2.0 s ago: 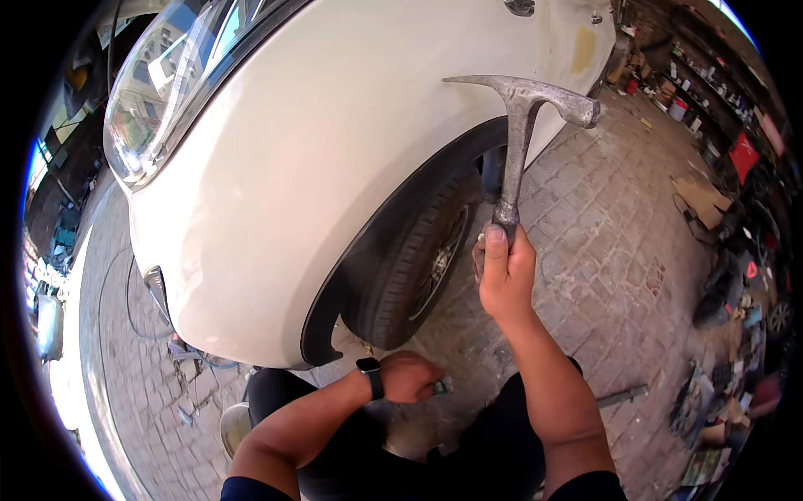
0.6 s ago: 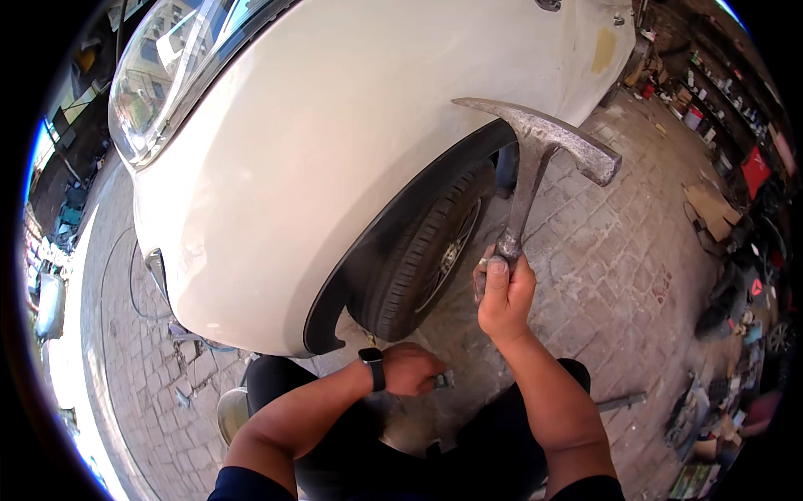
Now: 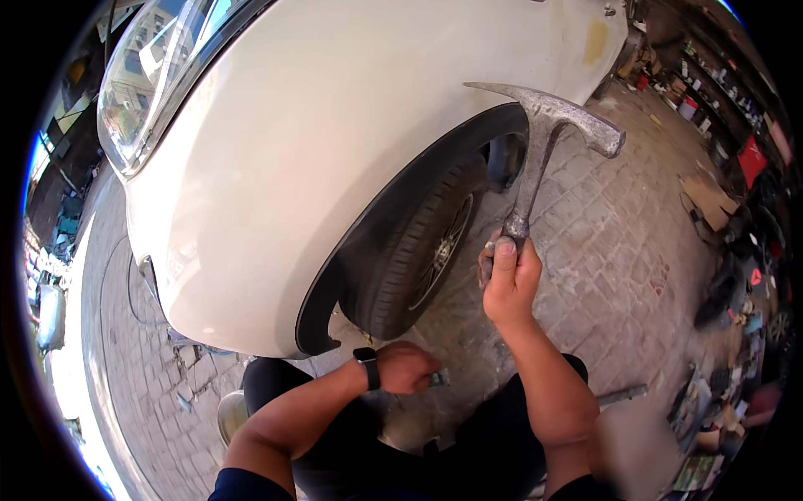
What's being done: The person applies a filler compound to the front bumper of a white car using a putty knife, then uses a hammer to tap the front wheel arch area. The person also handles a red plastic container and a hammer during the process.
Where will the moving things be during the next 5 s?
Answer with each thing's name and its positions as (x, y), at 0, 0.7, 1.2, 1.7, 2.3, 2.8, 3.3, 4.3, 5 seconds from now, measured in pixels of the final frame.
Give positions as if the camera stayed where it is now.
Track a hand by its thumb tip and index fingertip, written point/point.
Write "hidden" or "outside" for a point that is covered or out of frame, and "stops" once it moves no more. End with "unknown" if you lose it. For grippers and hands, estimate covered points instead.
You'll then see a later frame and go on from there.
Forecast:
metal pick hammer: (537, 153) (508, 172) (540, 192) (522, 188) (458, 221) (577, 144) (616, 148) (579, 146) (593, 158)
blue plastic filler spreader: (437, 378) (437, 377) (437, 377) (435, 377) (436, 376) (431, 378) (425, 378) (418, 378) (414, 378)
wide metal putty knife: (444, 374) (445, 373) (444, 374) (442, 374) (442, 372) (439, 374) (435, 375) (427, 375) (423, 375)
left hand: (424, 379)/(430, 372) (424, 378)/(427, 372) (424, 379)/(428, 372) (423, 379)/(427, 371) (424, 379)/(427, 372) (420, 378)/(421, 370) (417, 377)/(416, 369) (414, 377)/(413, 368) (410, 376)/(408, 368)
right hand: (502, 243)/(493, 246) (482, 259)/(476, 260) (480, 261)/(477, 260) (484, 266)/(476, 261) (456, 285)/(462, 267) (530, 210)/(509, 224) (586, 179)/(552, 188) (565, 165)/(539, 181) (568, 165)/(541, 175)

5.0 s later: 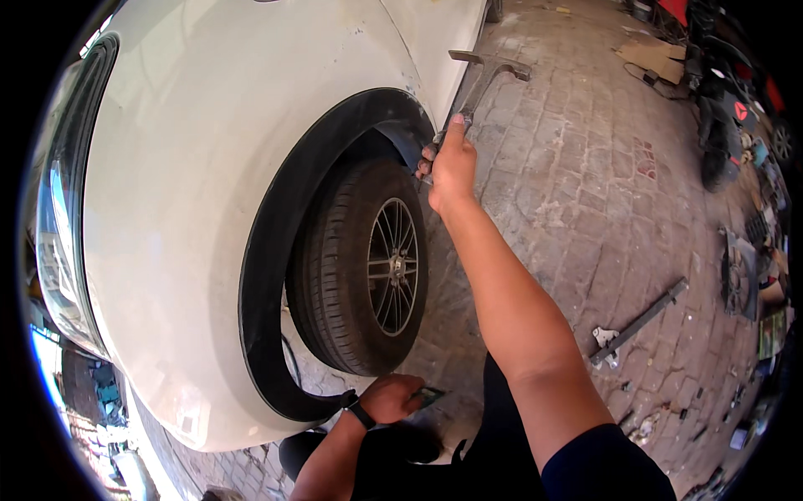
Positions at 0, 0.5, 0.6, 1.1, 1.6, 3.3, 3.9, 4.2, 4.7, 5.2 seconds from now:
metal pick hammer: (477, 91) (450, 101) (457, 104) (453, 114) (490, 118) (459, 103) (456, 111) (467, 117) (485, 119) (458, 108)
right hand: (454, 117)/(434, 145) (436, 126)/(419, 153) (440, 129)/(420, 154) (436, 139)/(416, 162) (465, 133)/(438, 152) (449, 125)/(426, 146) (451, 131)/(429, 154) (458, 135)/(433, 155) (457, 140)/(429, 160) (450, 133)/(426, 159)

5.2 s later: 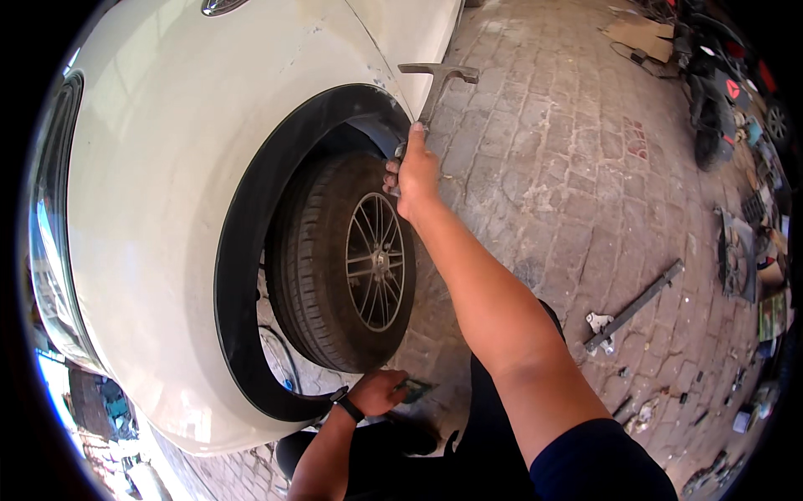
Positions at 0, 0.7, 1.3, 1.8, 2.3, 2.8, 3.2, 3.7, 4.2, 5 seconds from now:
metal pick hammer: (433, 96) (432, 99) (440, 88) (437, 90) (452, 76) outside outside outside outside outside
wide metal putty knife: (420, 385) (420, 384) (422, 383) (420, 383) (420, 379) (422, 377) (414, 376) (416, 374) stops
right hand: (426, 123)/(403, 151) (419, 122)/(400, 149) (432, 114)/(411, 143) (428, 116)/(408, 142) (426, 112)/(405, 141) (393, 1)/(389, 41) outside outside/(368, 9) outside outside/(344, 1)

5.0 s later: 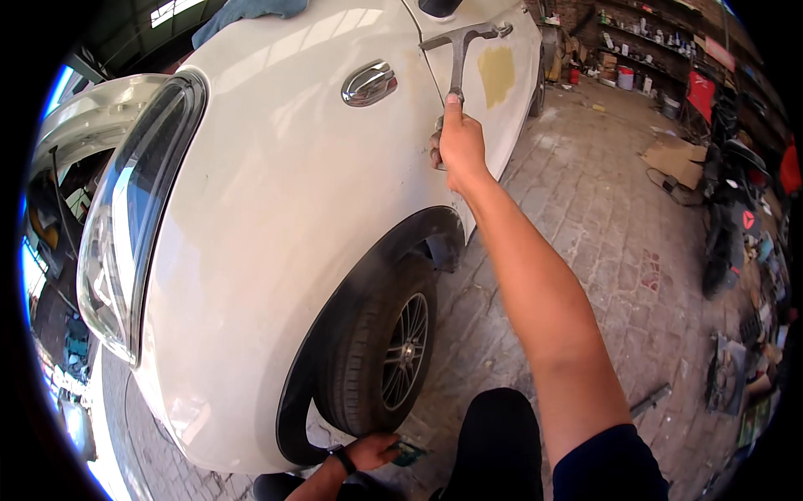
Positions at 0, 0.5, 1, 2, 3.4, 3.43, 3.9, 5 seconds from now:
metal pick hammer: (458, 68) (479, 76) (482, 87) (485, 106) (527, 176) (523, 175) (508, 163) (479, 123)
right hand: (459, 95)/(446, 129) (471, 110)/(458, 143) (469, 121)/(453, 155) (475, 140)/(458, 173) (500, 213)/(473, 236) (496, 213)/(471, 237) (499, 191)/(479, 216) (475, 149)/(459, 179)

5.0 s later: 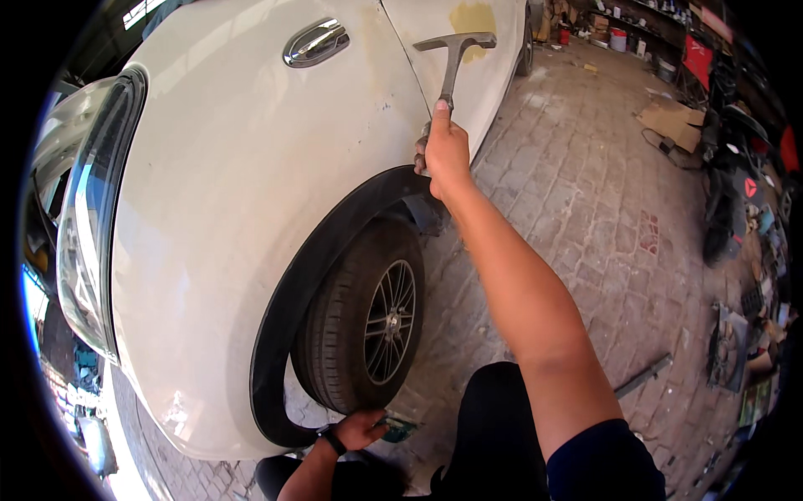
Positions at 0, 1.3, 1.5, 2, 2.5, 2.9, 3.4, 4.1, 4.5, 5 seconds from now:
metal pick hammer: (450, 73) (431, 14) (468, 63) (517, 294) (557, 334) (577, 387) hidden hidden hidden hidden
blue plastic filler spreader: (395, 430) (400, 428) (397, 429) (395, 426) (353, 439) (353, 420) (363, 429) (398, 397) (357, 430) (356, 432)
wide metal putty knife: (400, 422) (404, 420) (401, 420) (401, 416) (345, 422) (339, 406) (344, 419) (326, 433) (333, 444) (330, 442)
left hand: (388, 429)/(382, 423) (394, 426)/(390, 418) (393, 427)/(390, 418) (387, 430)/(381, 421) (333, 442)/(340, 425) (330, 437)/(334, 412) (353, 449)/(358, 435) (322, 458)/(310, 436) (332, 462)/(328, 442) (317, 460)/(321, 439)
right hand: (447, 101)/(432, 134) (429, 41)/(416, 77) (462, 106)/(442, 142) (501, 305)/(505, 319) (552, 346)/(549, 354) (580, 409)/(585, 401) (394, 444)/(390, 420) (401, 399)/(401, 386) (355, 428)/(352, 418) (353, 436)/(346, 423)

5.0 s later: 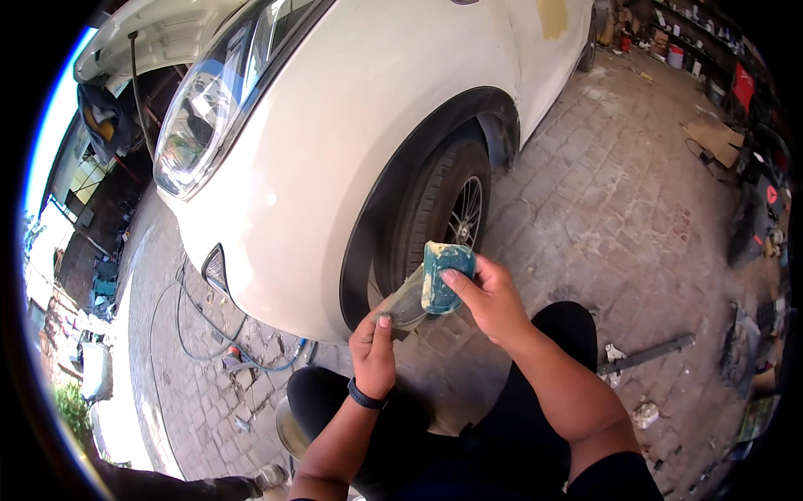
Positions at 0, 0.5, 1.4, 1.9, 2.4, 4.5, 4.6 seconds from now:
blue plastic filler spreader: (447, 277) (515, 241) (565, 240) (566, 232) (564, 239) (590, 367) (591, 366)
wide metal putty knife: (406, 302) (480, 257) (535, 255) (531, 246) (527, 244) (434, 375) (434, 374)
left hand: (388, 320)/(396, 301) (447, 311)/(441, 248) (489, 88)/(494, 51) (452, 118)/(464, 73) (366, 275)/(373, 220) (439, 378)/(441, 365) (439, 377)/(441, 365)
right hand: (445, 277)/(437, 271) (526, 231)/(512, 221) (578, 228)/(559, 220) (581, 222)/(566, 211) (578, 230)/(570, 222) (584, 371)/(591, 369) (584, 370)/(591, 369)

